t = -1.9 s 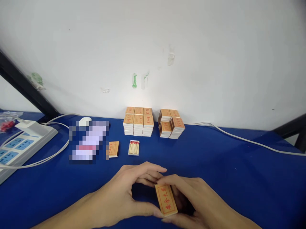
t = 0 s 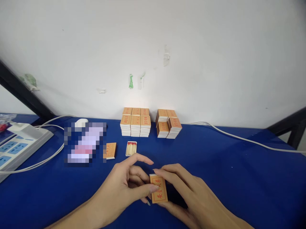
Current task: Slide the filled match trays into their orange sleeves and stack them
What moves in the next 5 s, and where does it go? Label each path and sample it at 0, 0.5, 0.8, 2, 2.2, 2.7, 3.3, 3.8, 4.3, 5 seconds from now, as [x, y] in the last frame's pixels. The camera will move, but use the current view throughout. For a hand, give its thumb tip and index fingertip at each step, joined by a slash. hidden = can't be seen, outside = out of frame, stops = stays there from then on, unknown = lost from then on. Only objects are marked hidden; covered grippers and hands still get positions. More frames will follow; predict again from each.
orange matchbox: [158, 189] [161, 180] [164, 171] [173, 165] stops
orange matchbox sleeve: [110, 151] [110, 151] [110, 151] [115, 145] [115, 146] [124, 152] [138, 174] [141, 189] [140, 186] [141, 186]
tray filled with matches: [131, 149] [131, 149] [131, 149] [131, 149] [131, 149] [142, 171] [161, 185] [163, 191] [164, 193] [163, 190]
left hand: [162, 186]/[154, 166] [152, 171]/[149, 159] [113, 137]/[104, 153] [115, 147]/[112, 136] [115, 147]/[114, 137] [123, 153]/[123, 146] [136, 181]/[145, 173] [137, 203]/[143, 184] [135, 195]/[144, 185] [138, 195]/[147, 185]
right hand: [163, 198]/[156, 175] [166, 185]/[159, 167] [166, 178]/[162, 160] [147, 161]/[144, 147] [129, 160]/[136, 143] [144, 176]/[140, 164] [174, 194]/[153, 174] [169, 207]/[154, 168] [170, 197]/[153, 172] [165, 193]/[155, 174]

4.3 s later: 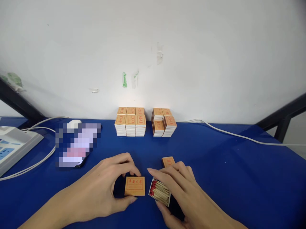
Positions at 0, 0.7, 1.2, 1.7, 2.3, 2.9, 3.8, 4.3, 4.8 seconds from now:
orange matchbox sleeve: [135, 186] [136, 187] [137, 189] [140, 191] [141, 190] [136, 204] [148, 200] [150, 194] [149, 192]
tray filled with matches: [160, 192] [158, 189] [156, 190] [157, 190] [158, 194] [150, 222] [150, 221] [149, 212] [147, 210]
left hand: [131, 196]/[140, 186] [134, 195]/[143, 185] [136, 199]/[147, 189] [138, 200]/[147, 190] [139, 198]/[148, 190] [137, 227]/[149, 186] [146, 228]/[156, 175] [148, 228]/[152, 165] [143, 219]/[154, 172]
right hand: [166, 196]/[149, 172] [161, 192]/[150, 173] [161, 195]/[150, 177] [161, 194]/[149, 178] [157, 200]/[149, 178] outside/[143, 203] outside/[143, 193] [148, 215]/[149, 177] [150, 213]/[152, 178]

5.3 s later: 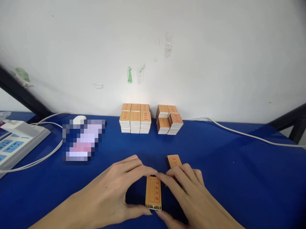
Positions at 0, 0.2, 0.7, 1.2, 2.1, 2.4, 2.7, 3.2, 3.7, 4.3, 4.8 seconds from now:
orange matchbox: [174, 162] [174, 162] [174, 162] [174, 162] [174, 162] [174, 162] [174, 162] [175, 169] [169, 144] [162, 121] [164, 120]
orange matchbox sleeve: [153, 191] [154, 193] [153, 192] [154, 188] [154, 186] [154, 186] [150, 182] [149, 180] stops
left hand: [149, 213]/[159, 175] [149, 210]/[158, 175] [147, 204]/[159, 173] [150, 197]/[162, 174] [153, 197]/[163, 172] [153, 196]/[163, 173] [148, 192]/[157, 170] [146, 190]/[158, 173] [147, 189]/[157, 174] [147, 191]/[155, 173] [147, 189]/[155, 171]
right hand: [157, 203]/[155, 177] [157, 202]/[155, 178] [157, 201]/[156, 180] [157, 198]/[156, 175] [160, 193]/[156, 173] [159, 197]/[155, 170] [171, 184]/[167, 153] [177, 174]/[172, 160] [170, 151]/[169, 136] [164, 126]/[163, 117] [164, 126]/[158, 123]

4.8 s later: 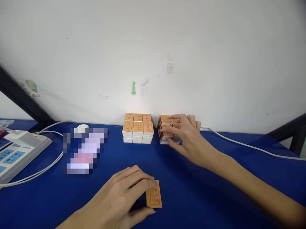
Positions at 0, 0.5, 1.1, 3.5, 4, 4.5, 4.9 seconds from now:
orange matchbox sleeve: [154, 194] [153, 192] [160, 164] [168, 129] stops
left hand: [151, 206]/[159, 186] [144, 207]/[154, 175] [140, 178]/[138, 165] unknown
right hand: [167, 136]/[161, 133] [159, 186]/[153, 169] [161, 167]/[155, 156] [184, 180]/[175, 176] [184, 184]/[178, 175] [183, 177]/[174, 175] [184, 177]/[174, 174]

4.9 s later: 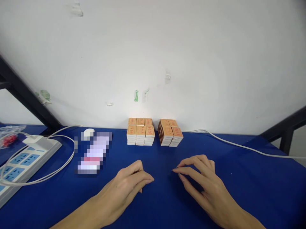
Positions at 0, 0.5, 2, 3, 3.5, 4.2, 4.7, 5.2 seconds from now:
stack of five matchboxes: [150, 135] [150, 135] [150, 135] [149, 135] [150, 136] [151, 144] [153, 161] [155, 167]
left hand: [147, 179]/[156, 183] [146, 171]/[145, 186] [143, 163]/[145, 163] [144, 164]/[142, 174] [144, 164]/[145, 168] [144, 166]/[146, 166] [148, 178]/[150, 153] [151, 180]/[153, 161]
right hand: [184, 174]/[175, 171] [183, 176]/[174, 174] [184, 178]/[175, 175] [154, 142]/[149, 129] [153, 143]/[146, 131] [155, 152]/[149, 140] [161, 175]/[152, 159] [163, 182]/[154, 166]

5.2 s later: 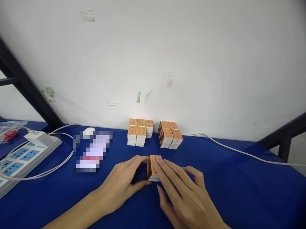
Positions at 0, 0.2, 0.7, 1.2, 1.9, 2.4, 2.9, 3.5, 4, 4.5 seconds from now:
stack of five matchboxes: [154, 169] [154, 169] [156, 168] [155, 169] [154, 166] [154, 166] [150, 155] [148, 152] stops
left hand: [150, 181]/[153, 162] [149, 182]/[152, 161] [151, 180]/[156, 161] [149, 177]/[152, 158] [146, 173]/[150, 154] [145, 175]/[143, 154] [143, 169]/[136, 165] [142, 169]/[134, 170] [142, 169]/[134, 175] [141, 165]/[131, 174]
right hand: [162, 183]/[154, 166] [164, 182]/[154, 166] [170, 182]/[159, 166] [171, 175]/[162, 161] [170, 176]/[163, 157] [170, 177]/[164, 158] [164, 184]/[162, 150] [163, 184]/[160, 150] [163, 179]/[160, 149] [166, 177]/[155, 154]

